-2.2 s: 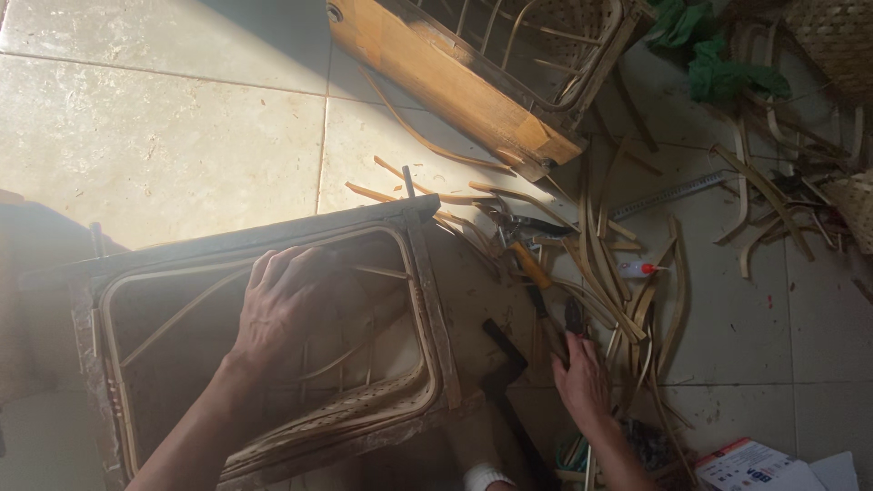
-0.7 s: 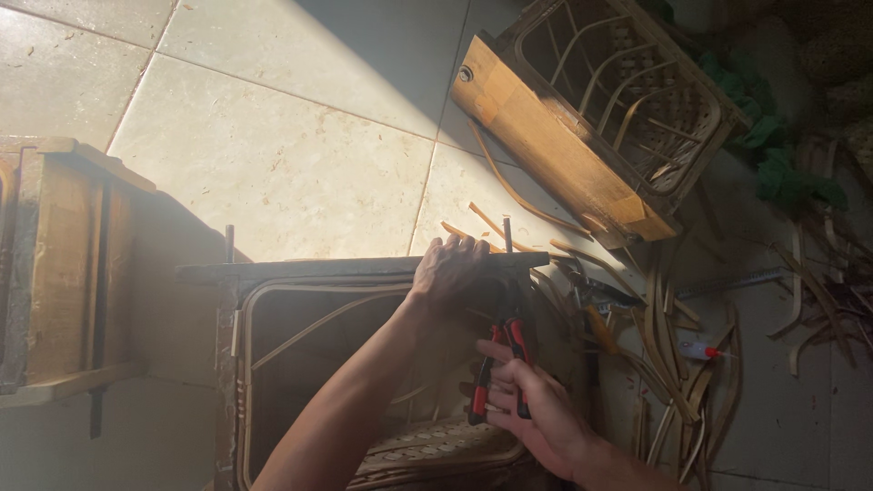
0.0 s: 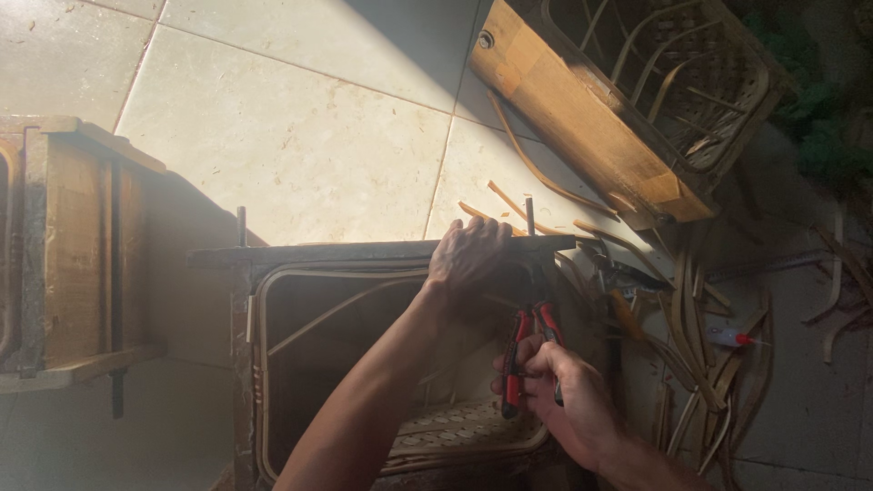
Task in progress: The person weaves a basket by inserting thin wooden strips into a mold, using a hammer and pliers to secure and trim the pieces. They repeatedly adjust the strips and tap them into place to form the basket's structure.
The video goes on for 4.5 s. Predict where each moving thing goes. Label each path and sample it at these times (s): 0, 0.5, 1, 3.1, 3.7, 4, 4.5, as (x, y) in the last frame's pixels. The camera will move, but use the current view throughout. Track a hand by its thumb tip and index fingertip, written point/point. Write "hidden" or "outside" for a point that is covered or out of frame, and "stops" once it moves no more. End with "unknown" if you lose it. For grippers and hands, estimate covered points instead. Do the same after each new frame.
wooden mold holding a woven basket: (402, 366) (392, 366) (404, 363) (384, 357) (389, 357) (394, 355) (435, 315)
red-handled pliers: (529, 348) (518, 345) (533, 344) hidden (506, 480) (517, 477) (433, 414)
left hand: (497, 249)/(496, 236) (451, 244)/(450, 233) (445, 242)/(447, 229) (544, 378)/(526, 374) (550, 382)/(526, 382) (556, 380)/(536, 379) (331, 456)/(333, 480)
right hand: (536, 359)/(515, 356) (518, 358)/(493, 343) (538, 357)/(513, 350) unknown

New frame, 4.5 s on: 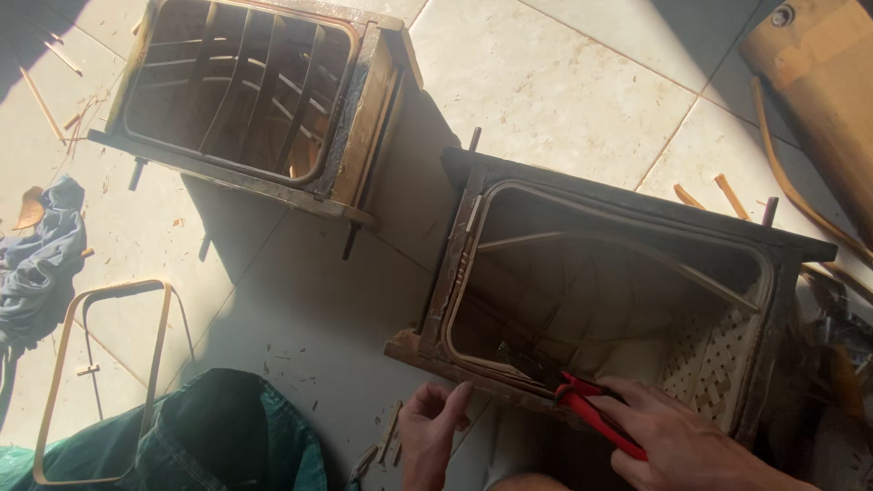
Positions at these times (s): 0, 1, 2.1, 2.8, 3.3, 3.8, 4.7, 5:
wooden mold holding a woven basket: (607, 300) (622, 286) (545, 316) (512, 314) (569, 313) (570, 308) (593, 282) (590, 280)
red-handled pliers: (573, 393) (526, 370) outside hidden hidden hidden hidden hidden
long curved bamboo strip: (783, 191) (783, 191) (783, 191) (776, 205) (751, 146) (597, 223) (586, 259) (581, 266)
left hand: (462, 383)/(457, 404) (486, 371)/(468, 400) (433, 306)/(397, 282) (401, 293)/(367, 278) (428, 299)/(397, 278) (441, 290)/(409, 265) (441, 285)/(414, 252) (435, 295)/(442, 252)
right hand: (620, 430)/(601, 385) (560, 401)/(545, 368) outside (804, 229)/(815, 210) (743, 114)/(757, 102) (563, 211)/(528, 170) (502, 262)/(477, 252) (495, 267)/(471, 259)

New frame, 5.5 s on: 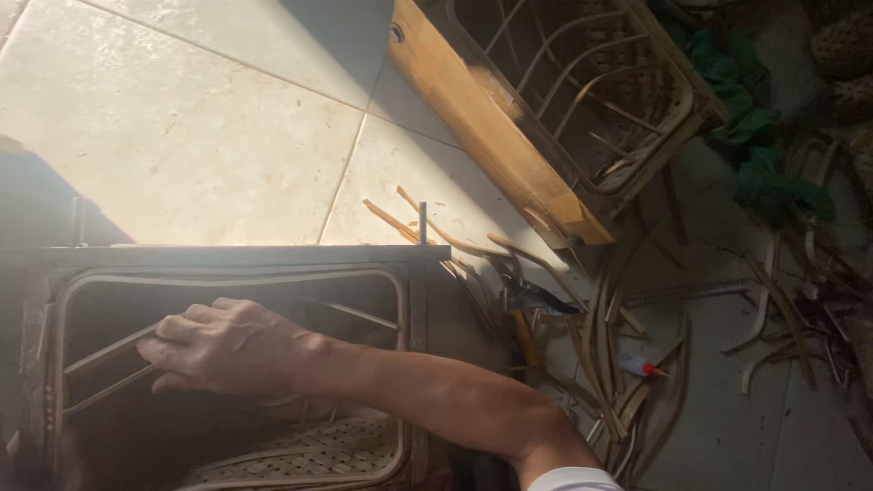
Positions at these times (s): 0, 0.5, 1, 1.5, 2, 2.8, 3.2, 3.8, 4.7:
wooden mold holding a woven basket: (232, 375) (219, 368) (256, 354) (290, 343) (292, 344) (285, 332) (279, 325) (315, 339) (300, 380)
long curved bamboo strip: (177, 357) (275, 347) stops
long curved bamboo strip: hidden (598, 315) (624, 357) (615, 338) (277, 309) (279, 337) (286, 332) (300, 346) (277, 375)
left hand: (78, 423)/(54, 393) (81, 418)/(64, 398) (94, 442)/(51, 441) (121, 427)/(76, 416) (121, 418)/(63, 409) (117, 413)/(42, 401) (120, 411)/(102, 374) (128, 417)/(90, 389) (332, 258)/(311, 244)
right hand: (139, 398)/(128, 345) (588, 269)/(602, 273) (604, 287)/(613, 282) (602, 334)/(614, 345) (142, 337)/(93, 275) (119, 376)/(87, 362) (148, 387)/(124, 377) (154, 400)/(125, 366) (530, 372)/(531, 348)

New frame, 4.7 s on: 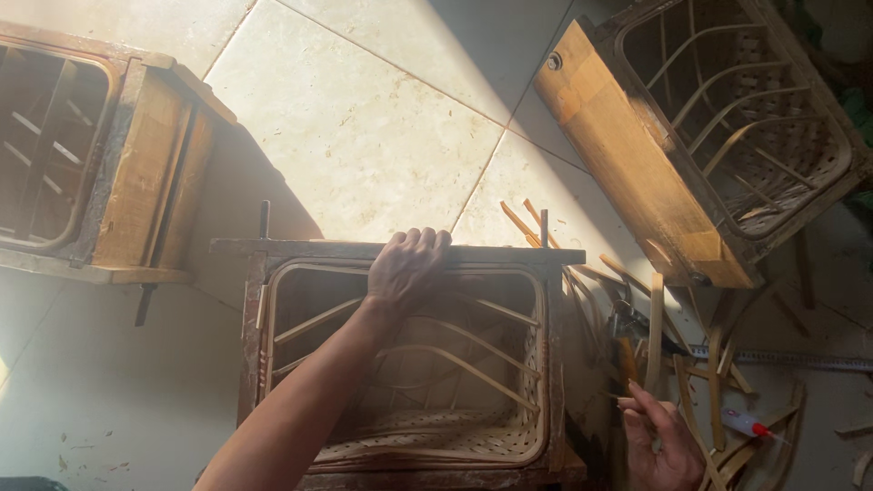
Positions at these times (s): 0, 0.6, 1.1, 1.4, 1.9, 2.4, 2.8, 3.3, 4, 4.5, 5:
wooden mold holding a woven basket: (406, 361) (387, 361) (377, 361) (367, 361) (368, 365) (381, 361) (396, 352) (404, 350) (380, 354) (395, 347) (412, 337)
dark-bladed knife: hidden hidden hidden hidden hidden hidden hidden hidden (625, 436) (650, 460) outside
short bent bamboo strip: (548, 235) (548, 235) (548, 235) (559, 266) (569, 269) (574, 331) (594, 322) (578, 361) hidden hidden hidden
left hand: (453, 257)/(436, 241) (441, 267)/(421, 247) (445, 289)/(422, 248) (395, 456)/(405, 412) (399, 462)/(407, 420) (401, 479)/(405, 410) (401, 481)/(408, 424) (417, 473)/(416, 441) (427, 479)/(439, 415) (450, 454)/(448, 413) (463, 443)/(443, 428)
right hand: (632, 408)/(635, 385) (612, 420)/(612, 398) (612, 331)/(615, 322) (561, 283)/(565, 283) (559, 260)/(565, 258) (573, 332)/(585, 328) (573, 306)/(596, 309) (585, 313)/(569, 281) (616, 404)/(618, 397) (660, 479)/(662, 477) outside/(582, 451)

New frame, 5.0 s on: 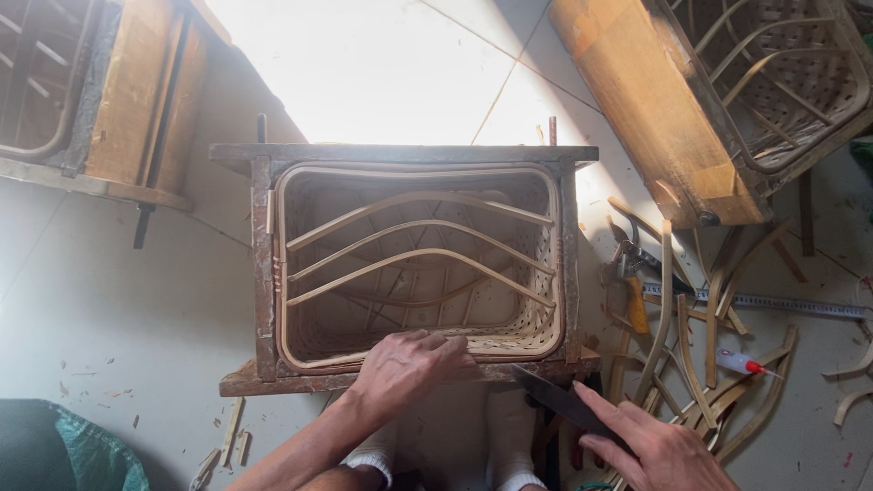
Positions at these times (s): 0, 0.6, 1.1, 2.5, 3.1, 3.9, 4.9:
wooden mold holding a woven basket: (419, 266) (420, 266) (423, 257) (408, 266) (410, 280) (413, 293) (407, 300)
dark-bladed knife: (580, 413) (567, 392) (577, 387) (667, 369) stops
short bent bamboo strip: hidden hidden hidden (665, 319) (544, 288) (541, 283) (545, 271)
short bent bamboo strip: (651, 232) (651, 232) (651, 232) (651, 232) (651, 232) (651, 232) (619, 224)
left hand: (469, 367)/(449, 354) (472, 364)/(453, 347) (443, 366)/(453, 342) (460, 384)/(465, 342) (454, 403)/(462, 369) (485, 213)/(444, 180) (386, 193)/(386, 180)
right hand: (591, 441)/(582, 381) (583, 410)/(581, 368) (603, 415)/(594, 370) (688, 312)/(694, 303) (535, 216)/(536, 188) (517, 233)/(518, 211) (590, 206)/(601, 197)

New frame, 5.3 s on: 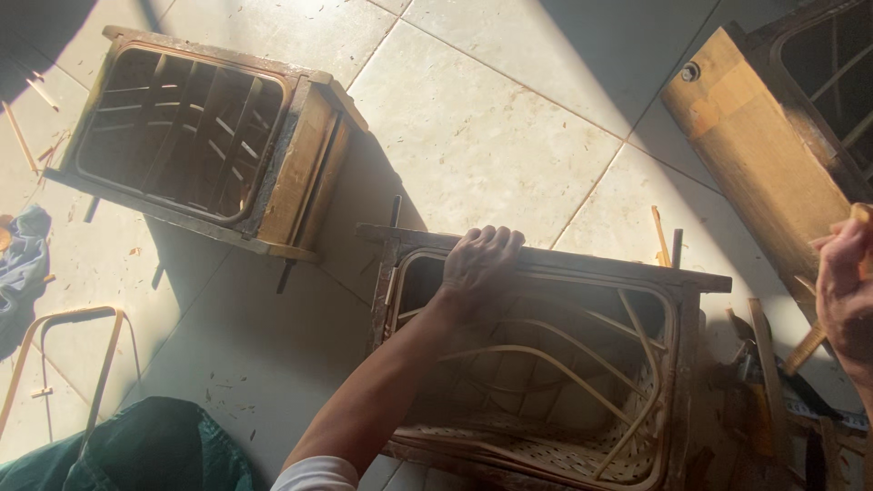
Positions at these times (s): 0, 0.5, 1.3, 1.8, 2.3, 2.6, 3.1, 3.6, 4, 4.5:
wooden mold holding a woven basket: (525, 368) (523, 368) (519, 373) (518, 375) (520, 372) (511, 365) (494, 372) (500, 372) (507, 366) (525, 368)
short bent bamboo strip: (835, 293) (608, 372) (589, 380) (587, 385) stops
left hand: (522, 256)/(513, 239) (475, 468)/(501, 425) (479, 483)/(489, 452) (558, 303)/(530, 232) (527, 257)/(515, 247) (525, 258)/(515, 243) (497, 279)/(494, 253) (511, 275)/(509, 251) (533, 276)/(514, 248) (529, 256)/(522, 249)
right hand: (800, 223)/(818, 191) (613, 294)/(623, 261) (591, 327)/(600, 293) (577, 329)/(585, 301) (572, 322)/(578, 295) (563, 320)/(578, 293) outside outside outside (751, 483)/(767, 471)

